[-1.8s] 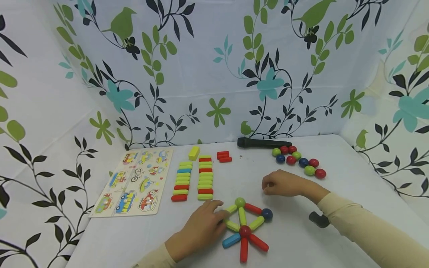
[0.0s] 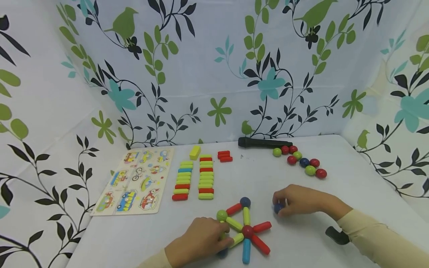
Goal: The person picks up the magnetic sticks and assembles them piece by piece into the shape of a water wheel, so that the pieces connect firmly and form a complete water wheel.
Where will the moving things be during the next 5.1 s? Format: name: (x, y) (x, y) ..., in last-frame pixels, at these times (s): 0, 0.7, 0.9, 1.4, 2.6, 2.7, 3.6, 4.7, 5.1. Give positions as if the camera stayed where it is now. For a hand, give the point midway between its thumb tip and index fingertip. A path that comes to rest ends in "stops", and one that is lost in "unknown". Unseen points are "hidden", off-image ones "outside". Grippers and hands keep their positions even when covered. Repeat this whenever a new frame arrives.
blue magnetic ball: (279, 208) (271, 214) stops
red magnetic stick: (227, 159) (227, 159) (227, 159) (227, 159) (226, 160) (225, 160) (232, 169) (255, 208) (254, 207)
right hand: (271, 209) (263, 217) (261, 215) (259, 196) (224, 162) (224, 162) (229, 173) (251, 210) (250, 209)

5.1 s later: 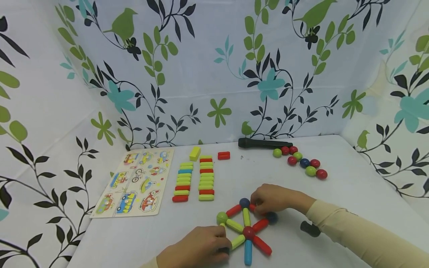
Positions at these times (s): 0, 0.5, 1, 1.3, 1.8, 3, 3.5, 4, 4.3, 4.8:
red magnetic stick: (234, 211) (232, 212) (230, 215) (225, 219) (223, 224) stops
blue magnetic ball: (271, 218) (270, 214) (266, 209) (254, 201) (241, 198) stops
red magnetic stick: (254, 208) (255, 208) (252, 206) (241, 205) (231, 206) stops
green magnetic ball: (310, 171) (310, 171) (310, 171) (310, 171) (309, 172) (273, 212) (268, 210) (277, 218) (274, 213) (274, 215)
left hand: (227, 255) (223, 231) (222, 234) (225, 241) (230, 249) stops
right hand: (251, 210) (251, 204) (279, 176) (300, 168) (303, 172) (266, 213) (261, 211) (268, 219) (263, 216) (263, 219)

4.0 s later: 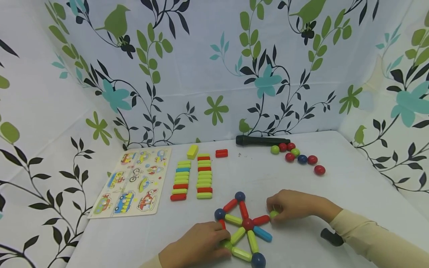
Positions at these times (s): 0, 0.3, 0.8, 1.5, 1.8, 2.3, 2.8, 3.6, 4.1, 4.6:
green magnetic ball: (274, 215) (272, 211) (272, 212) (265, 206) (263, 203) (263, 203) hidden hidden (263, 203) (263, 203)
right hand: (266, 217) (261, 214) (261, 216) (255, 210) (253, 207) (254, 205) (254, 207) (253, 206) (257, 194) (232, 158)

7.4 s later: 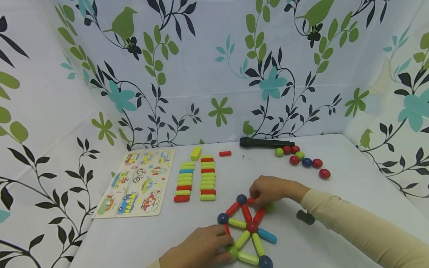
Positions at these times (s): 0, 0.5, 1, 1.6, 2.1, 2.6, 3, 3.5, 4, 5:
red magnetic stick: (227, 231) (227, 231) (227, 231) (227, 231) (227, 231) (227, 231) (227, 231) (228, 235) (233, 246) (233, 248)
blue magnetic ball: (242, 199) (242, 199) (242, 199) (242, 199) (242, 199) (242, 199) (242, 199) (241, 199) (231, 204) (230, 205)
red magnetic stick: (233, 209) (233, 209) (233, 209) (233, 209) (233, 209) (233, 209) (233, 209) (232, 209) (227, 216) (227, 217)
green magnetic ball: (269, 207) (269, 207) (266, 203) hidden hidden (268, 203) (268, 205) (268, 205) (258, 199) (256, 199)
red magnetic stick: (253, 202) (254, 202) (253, 202) (253, 202) (253, 201) (254, 201) (254, 201) (254, 201) (244, 202) (243, 202)
red magnetic ball: (324, 173) (324, 173) (324, 173) (324, 173) (324, 173) (324, 173) (324, 173) (324, 172) (323, 179) (281, 226)
left hand: (231, 254) (232, 254) (231, 254) (232, 253) (232, 253) (232, 254) (227, 236) (223, 229) (225, 236) (225, 238)
right hand: (250, 204) (251, 201) (258, 213) (258, 216) (257, 214) (258, 207) (287, 167) (317, 170) (314, 177) (268, 230)

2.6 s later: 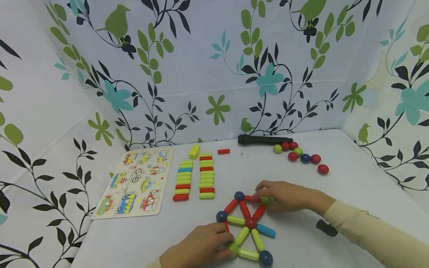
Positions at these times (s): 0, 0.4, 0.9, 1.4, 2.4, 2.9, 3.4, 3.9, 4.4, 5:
red magnetic stick: (227, 229) (227, 229) (227, 233) (232, 244) stops
blue magnetic ball: (239, 197) (239, 197) (240, 197) (230, 202) stops
red magnetic stick: (231, 206) (231, 206) (231, 207) (226, 214) stops
green magnetic ball: (267, 200) (266, 202) (266, 202) (257, 197) stops
red magnetic stick: (253, 199) (253, 199) (253, 199) (243, 200) stops
red magnetic ball: (323, 169) (323, 168) (322, 168) (321, 175) (279, 222) (278, 216) stops
left hand: (231, 251) (226, 234) (222, 227) (224, 233) stops
right hand: (257, 204) (285, 164) (315, 166) (312, 173) (267, 227) (265, 219) (264, 219) (269, 184) (229, 151) (224, 161)

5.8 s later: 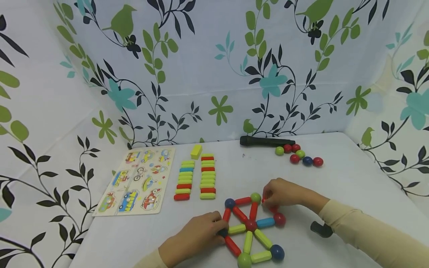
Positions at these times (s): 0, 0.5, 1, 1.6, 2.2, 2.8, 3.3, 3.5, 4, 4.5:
lime green magnetic stick: (208, 196) (208, 196) (208, 196) (208, 196) (209, 199) (210, 201) (276, 209) (284, 222) (282, 237) (281, 236)
right hand: (259, 203) (255, 201) (255, 201) (229, 188) (204, 201) (209, 204) (263, 207) (274, 213) (275, 226) (272, 221)

